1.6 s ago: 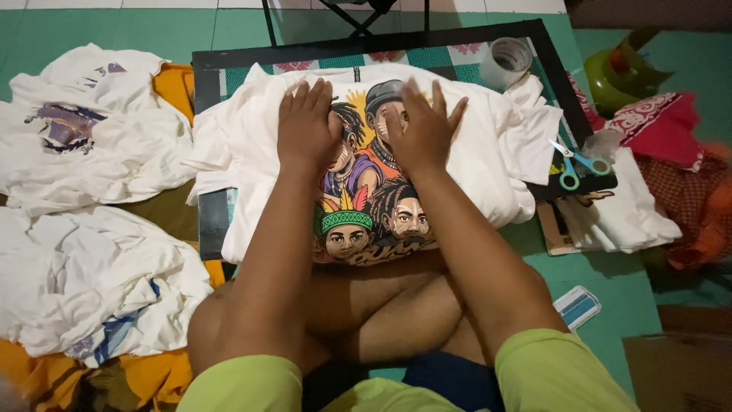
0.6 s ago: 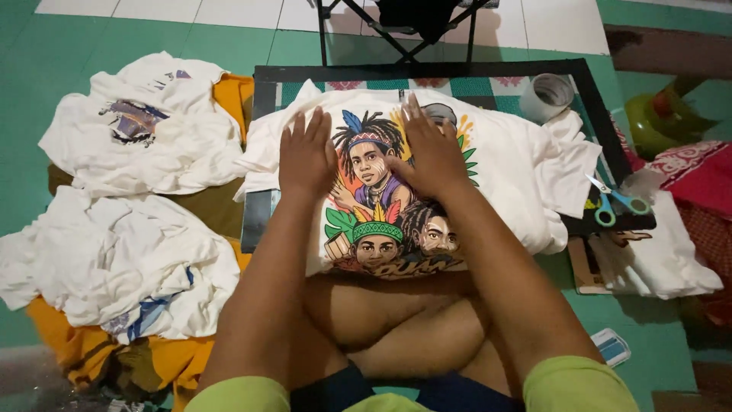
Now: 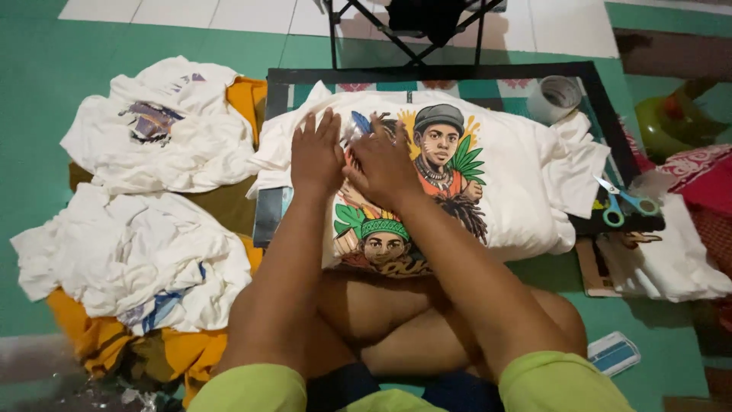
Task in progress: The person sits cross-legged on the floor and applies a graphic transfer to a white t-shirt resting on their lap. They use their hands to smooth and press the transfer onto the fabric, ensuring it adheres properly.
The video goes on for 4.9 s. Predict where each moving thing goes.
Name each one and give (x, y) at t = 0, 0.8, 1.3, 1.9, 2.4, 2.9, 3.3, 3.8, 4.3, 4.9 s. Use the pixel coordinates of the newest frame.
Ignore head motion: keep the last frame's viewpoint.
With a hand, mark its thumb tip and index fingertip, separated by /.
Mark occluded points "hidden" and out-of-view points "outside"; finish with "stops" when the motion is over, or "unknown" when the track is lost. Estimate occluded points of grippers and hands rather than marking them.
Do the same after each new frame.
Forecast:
piece of clear tape: (356, 132) (363, 131) (369, 134) (370, 135) (367, 130) (368, 131) (368, 131) (368, 130) (373, 138) (369, 129)
right hand: (340, 168)/(350, 143) (347, 175)/(354, 138) (353, 169)/(359, 135) (352, 167)/(363, 141) (353, 164)/(362, 132) (356, 163)/(362, 131) (356, 164)/(362, 134) (356, 163)/(361, 133) (357, 165)/(366, 145) (357, 163)/(362, 132)

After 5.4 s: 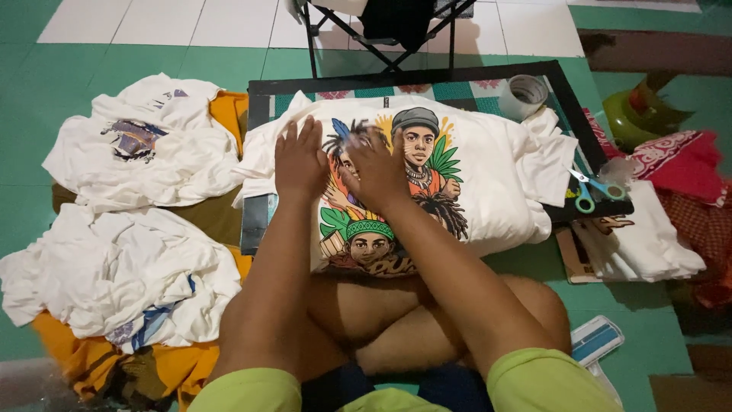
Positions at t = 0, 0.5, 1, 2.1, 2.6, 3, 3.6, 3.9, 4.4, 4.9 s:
piece of clear tape: (353, 140) (352, 141) (352, 142) (344, 134) (346, 143) (341, 135) (339, 143) (340, 137) (343, 146) (346, 136)

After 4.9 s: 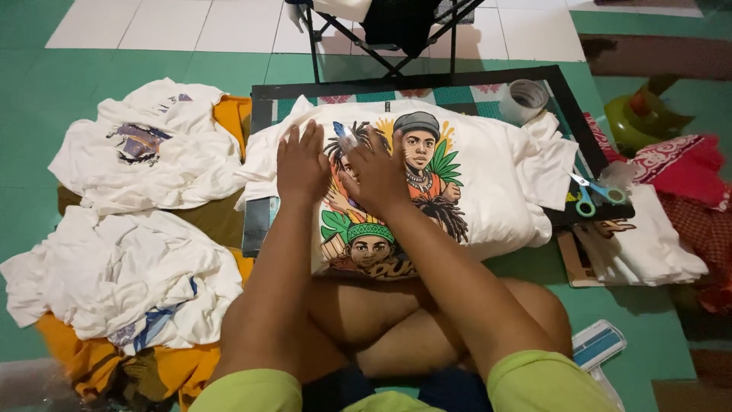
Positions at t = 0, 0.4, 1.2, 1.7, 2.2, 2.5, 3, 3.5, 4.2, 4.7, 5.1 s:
piece of clear tape: (348, 140) (348, 140) (350, 147) (350, 141) (367, 130) stops
left hand: (321, 154)/(320, 130) (320, 153)/(320, 130) (320, 153)/(320, 130) (320, 153)/(320, 129) (319, 155)/(320, 129) (321, 153)/(321, 129) (324, 152)/(320, 128) (336, 150)/(321, 129) stops
right hand: (339, 171)/(343, 146) (338, 172)/(342, 145) (334, 174)/(345, 154) (336, 173)/(341, 146) (352, 154)/(361, 128) (351, 165)/(355, 132) (353, 165)/(355, 133) (354, 166)/(356, 132) (356, 162)/(361, 125) stops

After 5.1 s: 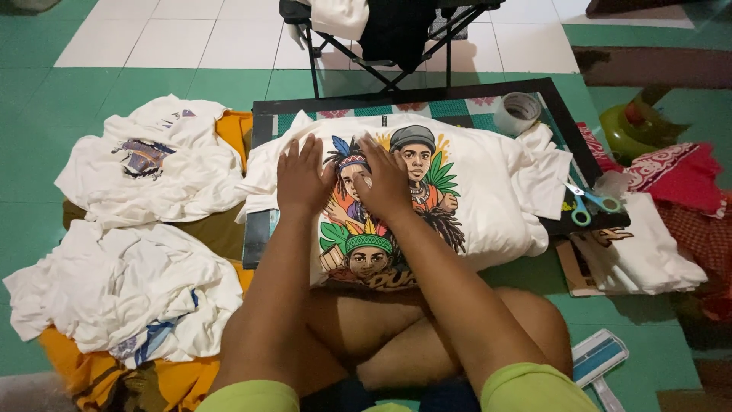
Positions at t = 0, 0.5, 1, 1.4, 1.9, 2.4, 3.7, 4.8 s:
piece of clear tape: (364, 141) (366, 140) (365, 140) (367, 142) (365, 143) (366, 140) (347, 156) (393, 132)
right hand: (355, 175)/(358, 139) (355, 174)/(358, 139) (355, 174)/(359, 139) (356, 176)/(359, 140) (355, 173)/(359, 139) (356, 175)/(360, 138) (334, 206)/(341, 161) (362, 165)/(385, 128)

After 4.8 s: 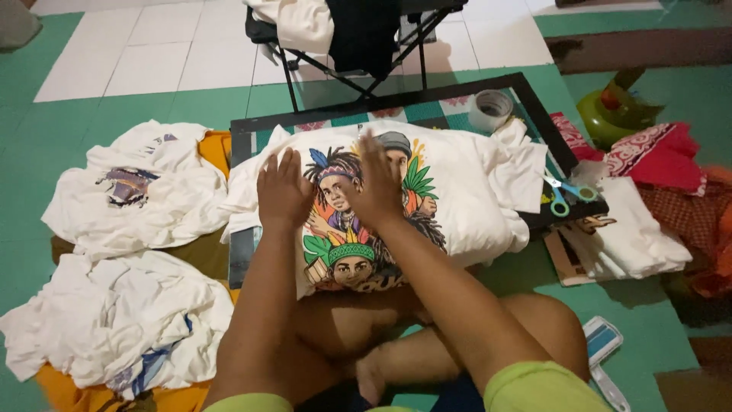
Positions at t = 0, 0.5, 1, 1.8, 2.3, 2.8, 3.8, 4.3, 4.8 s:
piece of clear tape: (366, 142) (333, 169) (339, 164) (367, 144) (339, 170) (338, 170) (365, 142) (340, 165) (341, 163)
right hand: (338, 177)/(358, 138) (320, 206)/(325, 172) (324, 203)/(332, 169) (344, 184)/(362, 140) (332, 201)/(333, 172) (330, 204)/(334, 175) (340, 189)/(361, 139) (324, 205)/(335, 169) (327, 204)/(338, 168)

